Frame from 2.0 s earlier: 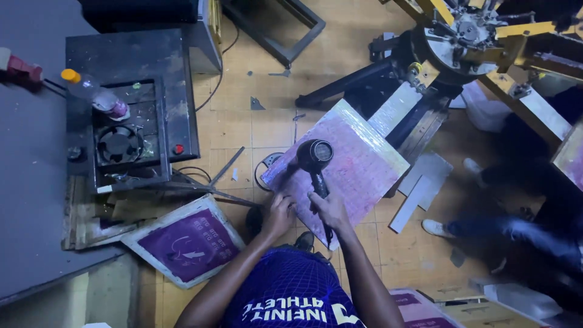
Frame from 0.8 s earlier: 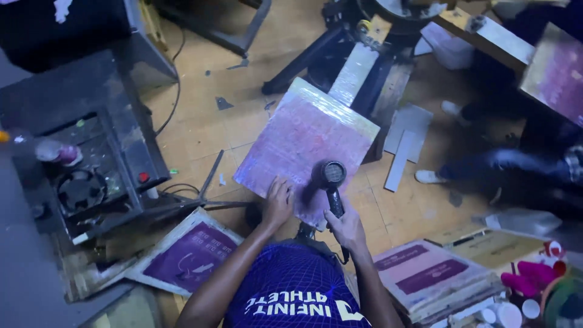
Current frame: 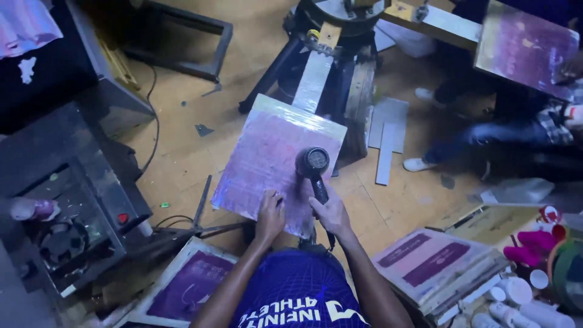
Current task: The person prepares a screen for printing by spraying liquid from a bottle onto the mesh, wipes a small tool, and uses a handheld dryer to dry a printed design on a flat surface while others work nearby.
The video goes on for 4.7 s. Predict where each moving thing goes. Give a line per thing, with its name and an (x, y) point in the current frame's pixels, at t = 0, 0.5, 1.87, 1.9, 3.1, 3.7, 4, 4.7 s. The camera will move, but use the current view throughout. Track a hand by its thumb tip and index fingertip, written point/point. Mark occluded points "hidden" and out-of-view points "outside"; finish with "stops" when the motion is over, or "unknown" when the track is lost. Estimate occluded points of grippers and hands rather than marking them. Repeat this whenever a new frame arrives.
black handheld hair dryer: (313, 169) (307, 180) (240, 182) (243, 183) (305, 169) (274, 189) (302, 182) (297, 186)
pink-stained printing platen: (281, 164) (281, 164) (281, 164) (281, 164) (281, 164) (281, 164) (281, 164) (265, 160)
left hand: (282, 206)/(282, 197) (269, 205)/(268, 195) (243, 217)/(242, 211) (243, 216)/(242, 211) (261, 209)/(261, 201) (259, 209)/(257, 201) (269, 211)/(269, 203) (274, 214)/(274, 206)
right hand: (308, 202)/(314, 196) (306, 212)/(310, 197) (249, 215)/(251, 206) (252, 216)/(254, 207) (296, 201)/(305, 198) (278, 218)/(284, 206) (296, 216)/(303, 213) (294, 219)/(301, 216)

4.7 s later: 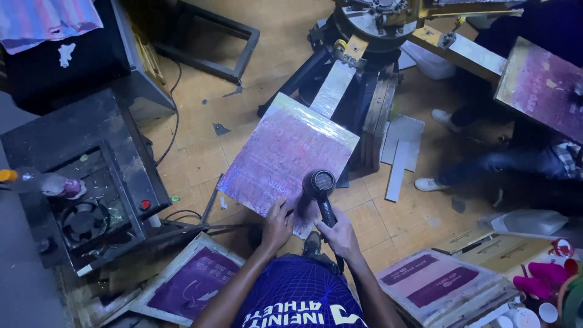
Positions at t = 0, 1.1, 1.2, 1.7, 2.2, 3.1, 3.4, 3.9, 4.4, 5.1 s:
black handheld hair dryer: (321, 190) (300, 173) (299, 178) (324, 181) (333, 192) (365, 203) (374, 208) (376, 216) (358, 212) (351, 216)
pink-stained printing platen: (289, 162) (263, 147) (257, 142) (229, 116) (218, 86) (214, 34) (217, 20) outside outside hidden
pink-stained printing platen with yellow patches: (545, 88) (527, 102) (529, 111) (510, 142) (510, 163) (457, 190) (437, 193) (403, 194) (367, 192) (325, 181)
left hand: (291, 216)/(292, 208) (280, 205)/(262, 185) (273, 188)/(254, 179) (285, 203)/(266, 190) (292, 209)/(295, 196) (311, 218)/(315, 204) (313, 218)/(321, 207) (316, 219)/(325, 212) (315, 216)/(319, 211) (306, 217)/(312, 210)
right hand: (315, 222)/(322, 220) (298, 205)/(301, 200) (297, 209)/(300, 205) (315, 214)/(318, 208) (323, 224)/(327, 218) (351, 233)/(355, 228) (358, 237)/(362, 233) (361, 242)/(368, 240) (347, 241)/(352, 235) (343, 250)/(348, 238)

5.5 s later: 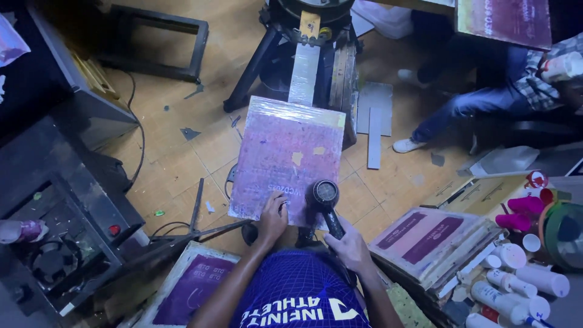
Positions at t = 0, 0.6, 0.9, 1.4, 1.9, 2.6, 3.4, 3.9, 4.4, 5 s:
black handheld hair dryer: (323, 200) (304, 190) (296, 190) (286, 188) (271, 181) (227, 185) (217, 199) (249, 199) (286, 194) (311, 184)
pink-stained printing platen with yellow patches: (288, 164) (288, 164) (288, 164) (288, 164) (288, 164) (280, 159) (282, 160) (276, 160) stops
left hand: (283, 206)/(288, 199) (276, 206)/(279, 199) (269, 209)/(270, 200) (260, 210)/(262, 201) (254, 210)/(255, 203) (220, 214)/(220, 208) (211, 218)/(205, 206) (235, 210)/(233, 199) (261, 203)/(260, 196) (270, 200)/(271, 188)
right hand: (325, 234)/(329, 219) (306, 222)/(312, 214) (301, 222)/(304, 208) (294, 222)/(295, 207) (274, 216)/(278, 207) (234, 219)/(237, 206) (223, 235)/(228, 215) (249, 232)/(256, 209) (284, 227)/(293, 210) (310, 215)/(313, 206)

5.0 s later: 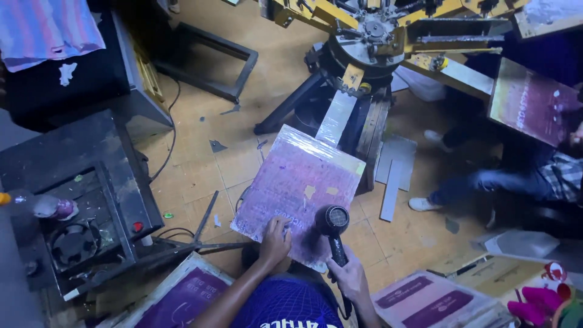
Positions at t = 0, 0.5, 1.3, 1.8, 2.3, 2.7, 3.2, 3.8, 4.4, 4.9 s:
black handheld hair dryer: (332, 227) (319, 211) (277, 206) (277, 210) (291, 222) (309, 234) (310, 235) (280, 214) (291, 223) (310, 235)
left hand: (287, 232)/(291, 221) (276, 228)/(278, 219) (261, 230)/(259, 215) (257, 229)/(258, 222) (255, 233)/(260, 225) (253, 235)/(260, 229) (256, 234)/(262, 230) (252, 234)/(255, 226) (247, 236)/(254, 230) (250, 237)/(256, 231)
right hand: (327, 258)/(330, 250) (317, 243)/(321, 228) (279, 241)/(282, 224) (270, 238)/(274, 232) (278, 251)/(286, 245) (293, 261)/(298, 263) (295, 262)/(300, 261) (273, 245)/(278, 232) (282, 256)/(290, 243) (295, 265)/(302, 260)

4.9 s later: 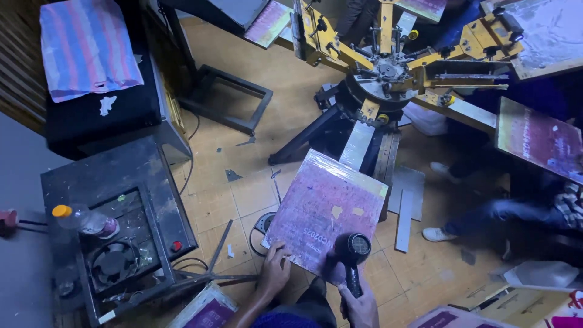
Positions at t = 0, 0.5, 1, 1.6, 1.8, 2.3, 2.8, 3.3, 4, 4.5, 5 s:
black handheld hair dryer: (352, 254) (358, 258) (357, 248) (323, 223) (310, 213) (301, 234) (336, 247) (339, 254) (325, 252) (331, 250) (325, 244)
left hand: (286, 259)/(291, 254) (288, 261)/(293, 257) (287, 258)/(291, 253) (287, 256)/(291, 252) (285, 254)/(288, 251) (276, 251)/(278, 244) (293, 260)/(300, 255) (300, 269)/(303, 267) (286, 266)/(293, 263) (283, 266)/(294, 260) (289, 263)/(295, 260)
right hand: (340, 284)/(344, 280) (343, 286)/(348, 290) (344, 276)/(352, 270) (315, 253)/(319, 255) (302, 244)/(307, 245) (299, 265)/(306, 250) (326, 278)/(332, 265) (328, 286)/(331, 278) (317, 287)/(326, 270) (322, 284)/(328, 275) (318, 276)/(322, 263)

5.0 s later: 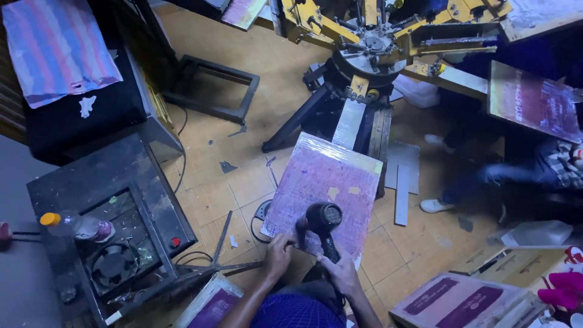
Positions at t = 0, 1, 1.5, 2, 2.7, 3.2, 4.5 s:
black handheld hair dryer: (323, 224) (317, 224) (348, 230) (336, 220) (320, 225) (344, 234) (322, 228)
pink-stained printing platen: (244, 13) (244, 13) (244, 13) (244, 13) (244, 13) (244, 13) outside
pink-stained printing platen with yellow patches: (323, 199) (323, 199) (323, 199) (323, 199) (323, 199) (323, 199) (295, 188)
left hand: (289, 246)/(295, 243) (284, 245)/(290, 241) (285, 248)/(293, 243) (288, 241)/(292, 236) (291, 239)/(285, 225) (300, 246)/(298, 236) (288, 243)/(283, 230)
right hand: (319, 256)/(322, 243) (315, 257)/(318, 251) (339, 261)/(344, 259) (326, 252)/(330, 243) (317, 261)/(321, 255) (337, 268)/(338, 260) (319, 261)/(324, 251)

